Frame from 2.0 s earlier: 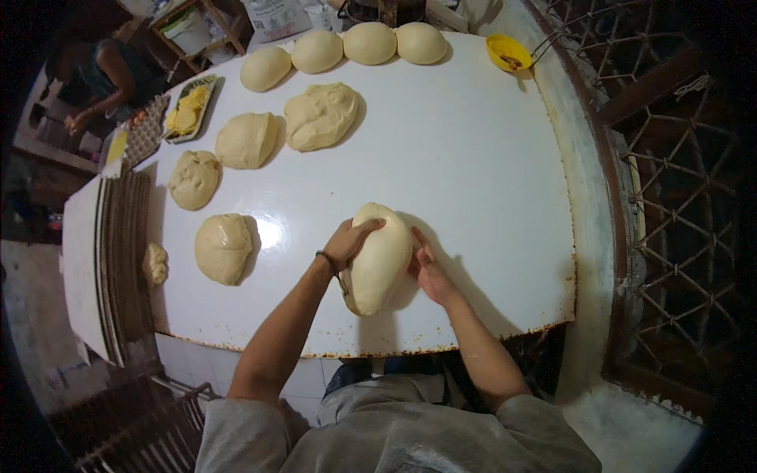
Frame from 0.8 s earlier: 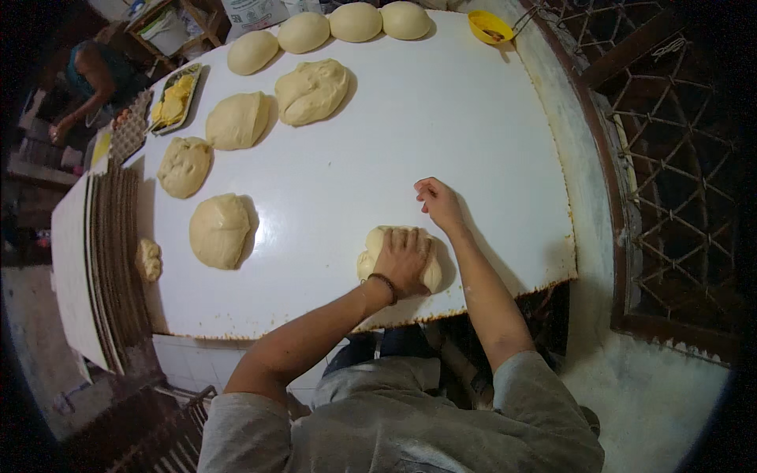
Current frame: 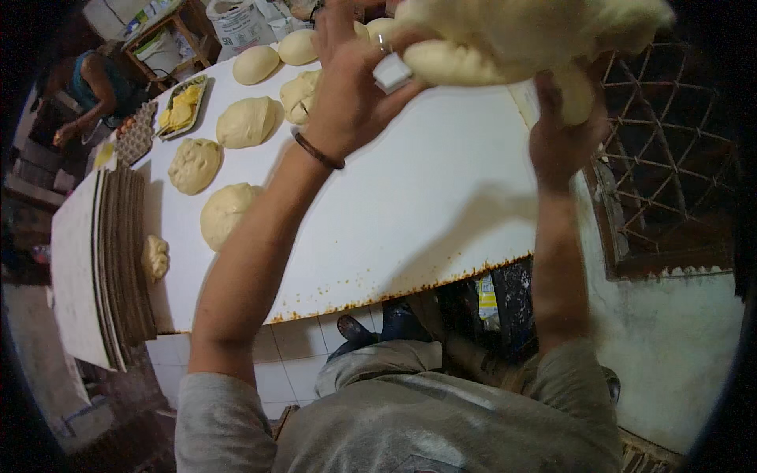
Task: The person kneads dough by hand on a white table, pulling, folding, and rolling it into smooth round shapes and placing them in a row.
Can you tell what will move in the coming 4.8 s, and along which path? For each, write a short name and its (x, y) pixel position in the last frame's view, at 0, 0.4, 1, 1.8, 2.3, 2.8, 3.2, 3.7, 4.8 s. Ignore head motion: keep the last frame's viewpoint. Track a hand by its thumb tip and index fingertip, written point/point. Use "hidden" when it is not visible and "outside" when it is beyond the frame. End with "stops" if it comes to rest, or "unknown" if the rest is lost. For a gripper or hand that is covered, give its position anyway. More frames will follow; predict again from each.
pale dough ball: (526, 41) (405, 257) (399, 220) (403, 260) (400, 220) (404, 171) (400, 210) (407, 235) (409, 247)
left hand: (416, 121)/(418, 70) (371, 292)/(368, 268) (435, 211)/(421, 204) (390, 302)/(387, 269) (391, 222)/(373, 192) (363, 142)/(365, 143) (374, 195)/(379, 190) (381, 218)/(375, 206) (387, 229)/(391, 221)
right hand: (515, 107)/(532, 80) (425, 286)/(423, 270) (453, 219)/(450, 218) (409, 302)/(412, 278) (429, 197)/(434, 187) (440, 131)/(435, 134) (400, 178)/(385, 184) (420, 205)/(413, 192) (411, 225)/(407, 222)

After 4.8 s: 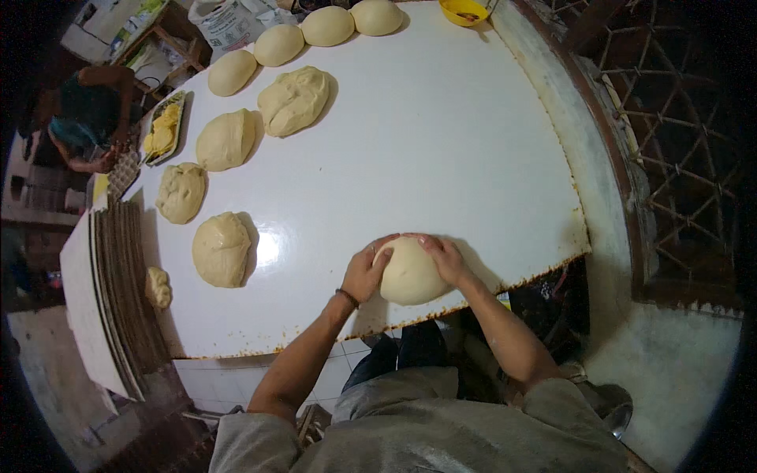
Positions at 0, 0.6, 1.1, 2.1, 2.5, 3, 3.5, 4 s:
pale dough ball: (414, 270) (413, 260) (422, 180) (427, 257) (421, 184) (423, 206) (419, 265) (428, 245)
left hand: (388, 254)/(393, 241) (373, 228)/(385, 219) (370, 150)/(381, 150) (386, 219)/(401, 222) (368, 196)/(376, 182) (389, 172)/(398, 177) (389, 240)/(392, 230) (377, 220)/(403, 211)
right hand: (416, 244)/(412, 238) (462, 229)/(441, 222) (421, 131)/(410, 141) (466, 222)/(451, 213) (427, 126)/(404, 142) (424, 164)/(412, 177) (418, 233)/(425, 229) (455, 213)/(424, 212)

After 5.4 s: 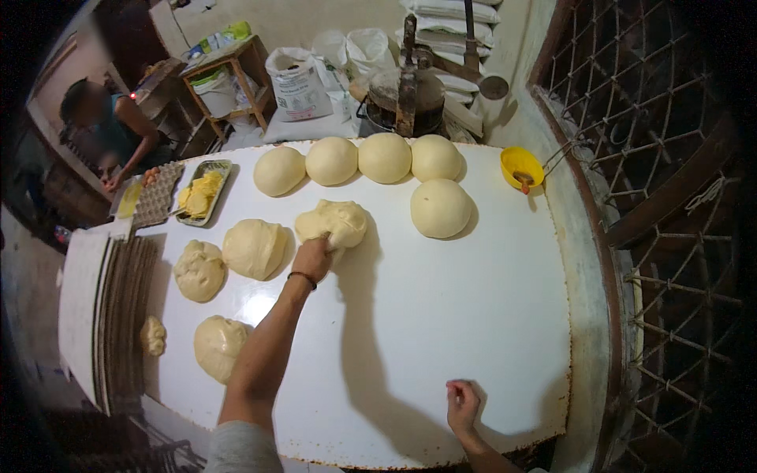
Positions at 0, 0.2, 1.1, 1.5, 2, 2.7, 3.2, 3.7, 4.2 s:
pale dough ball: (332, 225) (341, 285) (370, 462) (379, 432) (370, 396) (372, 460) (393, 406) (424, 453) (379, 456)
left hand: (335, 257)/(330, 244) (345, 311)/(337, 303) outside/(369, 467) (407, 455)/(415, 421) (367, 383)/(367, 370) outside/(348, 468) (413, 414)/(408, 391) (345, 461)/(322, 447) (340, 472)/(347, 459)
right hand: (447, 388)/(450, 383) (408, 376)/(433, 345) outside/(385, 470) (405, 389)/(419, 362) (383, 372)/(387, 361) outside (454, 361)/(455, 352) (435, 472)/(460, 471) outside/(380, 468)

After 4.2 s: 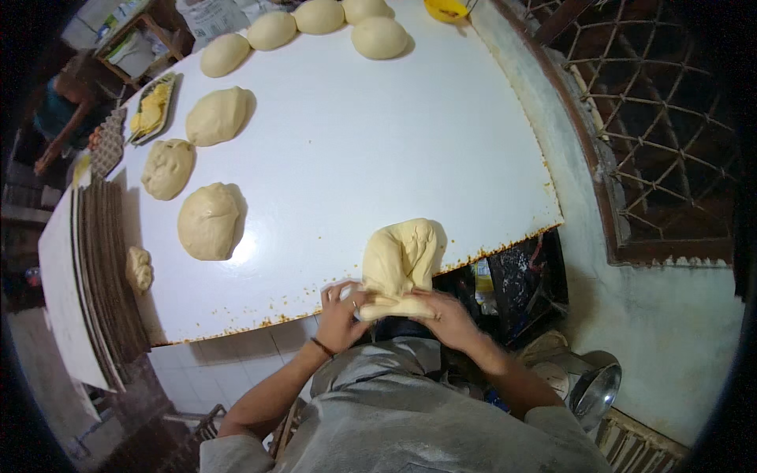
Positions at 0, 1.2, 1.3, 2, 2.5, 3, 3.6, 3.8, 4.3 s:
pale dough ball: (400, 268) (506, 38) (443, 155) (394, 211) (409, 152) (402, 272) (408, 162) (406, 145) (394, 264)
left hand: (368, 312)/(370, 291) (418, 171)/(415, 119) (397, 252)/(397, 220) (372, 203)/(360, 188) (376, 100)/(389, 115) (384, 259)/(387, 244) (366, 139)/(371, 137) (381, 102)/(386, 103) (375, 262)/(375, 242)
right hand: (412, 310)/(406, 284) (456, 144)/(474, 119) (424, 224)/(437, 206) (436, 179)/(423, 175) (433, 92)/(407, 104) (404, 247)/(394, 243) (423, 118)/(410, 119) (420, 93)/(400, 102) (404, 241)/(392, 240)

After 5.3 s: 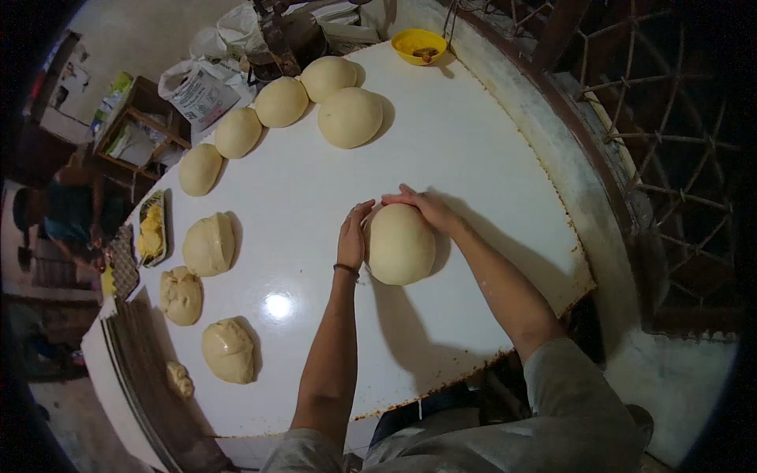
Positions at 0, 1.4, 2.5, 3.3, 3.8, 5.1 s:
pale dough ball: (400, 244) (404, 252) (417, 330) (414, 291) (410, 388) (283, 141)
left hand: (358, 211)/(374, 202) (349, 225)/(353, 224) (382, 316)/(385, 295) (375, 269)/(390, 266) (387, 379)/(390, 366) (253, 273)/(227, 260)
right hand: (401, 190)/(389, 200) (390, 187)/(382, 200) (463, 304)/(439, 290) (419, 247)/(411, 254) (404, 371)/(402, 357) (376, 183)/(377, 178)

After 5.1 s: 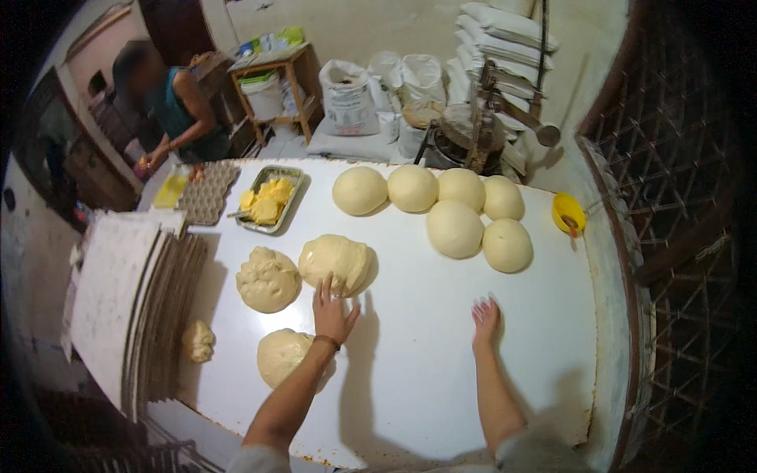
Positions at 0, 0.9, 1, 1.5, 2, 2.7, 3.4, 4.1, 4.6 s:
pale dough ball: (335, 264) (495, 417) (599, 411) (443, 464) (455, 442) (591, 412) (454, 441) (466, 401) (544, 443)
left hand: (357, 311)/(342, 285) (502, 459)/(502, 365) (535, 464)/(586, 449) outside (464, 452)/(486, 420) (521, 434)/(545, 420) (435, 422)/(425, 398) (479, 384)/(470, 377) (458, 469)/(476, 443)
right hand: (494, 303)/(491, 297) (499, 385)/(505, 354) (579, 439)/(614, 407) outside (475, 396)/(479, 379) (564, 433)/(590, 425) (463, 424)/(469, 411) (477, 378)/(462, 375) (498, 458)/(522, 440)

